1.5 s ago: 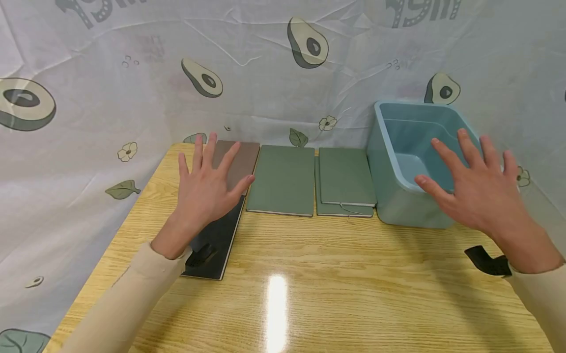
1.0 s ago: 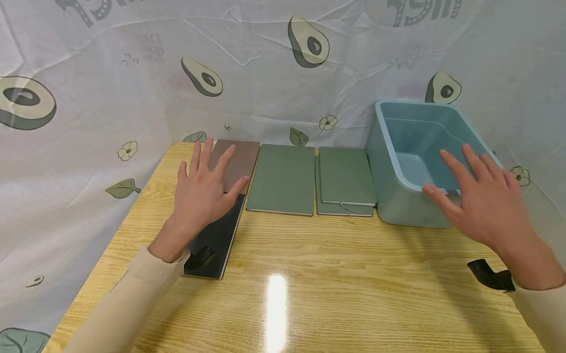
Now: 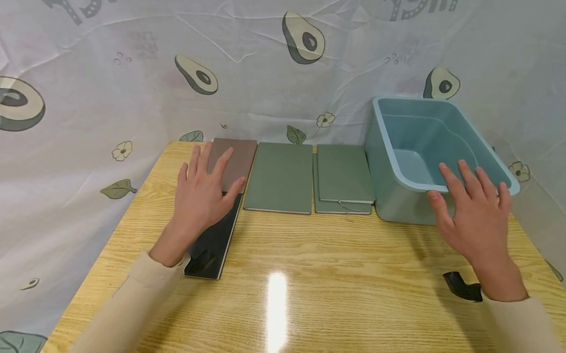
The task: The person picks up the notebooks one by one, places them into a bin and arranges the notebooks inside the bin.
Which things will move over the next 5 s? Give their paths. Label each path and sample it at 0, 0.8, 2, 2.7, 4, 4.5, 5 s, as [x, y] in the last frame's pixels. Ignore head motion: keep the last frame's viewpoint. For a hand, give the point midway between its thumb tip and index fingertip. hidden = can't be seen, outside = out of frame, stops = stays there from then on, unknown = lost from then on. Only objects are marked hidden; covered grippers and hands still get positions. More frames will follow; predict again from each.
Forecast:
black notebook: [211, 243] [211, 243] [211, 243] [211, 243] [211, 243] [209, 237] [204, 233]
left hand: [231, 166] [226, 166] [224, 136] [223, 167] [217, 205] [213, 206] [193, 207]

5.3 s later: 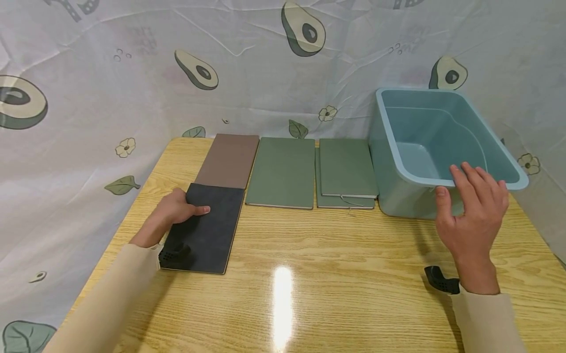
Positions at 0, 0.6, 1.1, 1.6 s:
black notebook: [203, 227] [204, 226] [211, 202] [233, 155]
left hand: [195, 208] [184, 195] [184, 167] [191, 129]

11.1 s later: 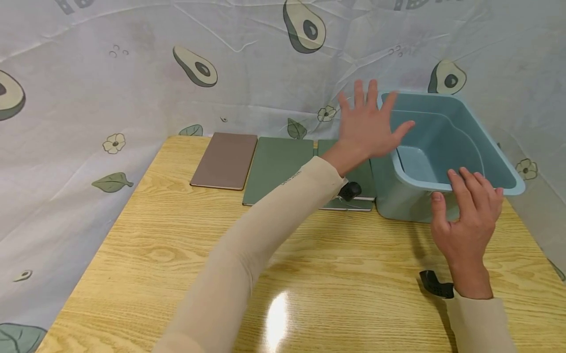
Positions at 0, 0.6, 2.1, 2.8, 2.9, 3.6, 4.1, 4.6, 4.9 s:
left hand: [396, 106] [367, 102] [251, 118] [223, 121] [222, 123] [220, 146] [221, 156] [221, 159] [214, 152]

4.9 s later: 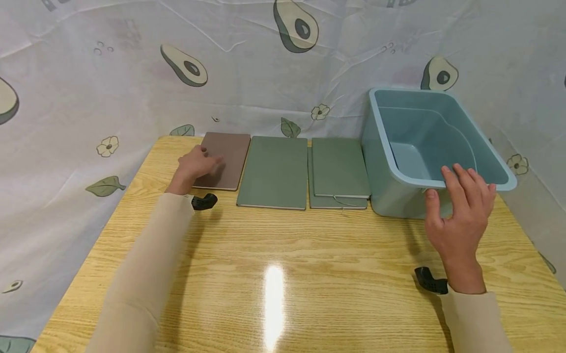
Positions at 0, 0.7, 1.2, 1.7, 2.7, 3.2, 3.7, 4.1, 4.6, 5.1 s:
brown notebook: [222, 161] [220, 160] [217, 159] [217, 159] [213, 144] [214, 129] [219, 108] [233, 98] [260, 105] [270, 102]
left hand: [207, 153] [190, 149] [188, 158] [190, 158] [193, 143] [193, 131] [200, 113] [209, 103] [222, 97] [228, 96]

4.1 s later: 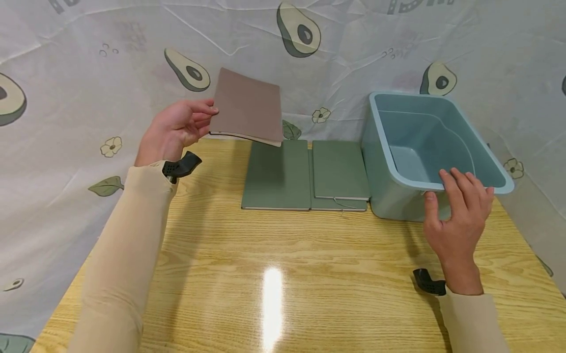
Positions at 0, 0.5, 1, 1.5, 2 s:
brown notebook: [248, 106] [261, 101] [268, 98] [289, 95] [319, 99]
left hand: [212, 106] [225, 100] [232, 99] [251, 99] [283, 100]

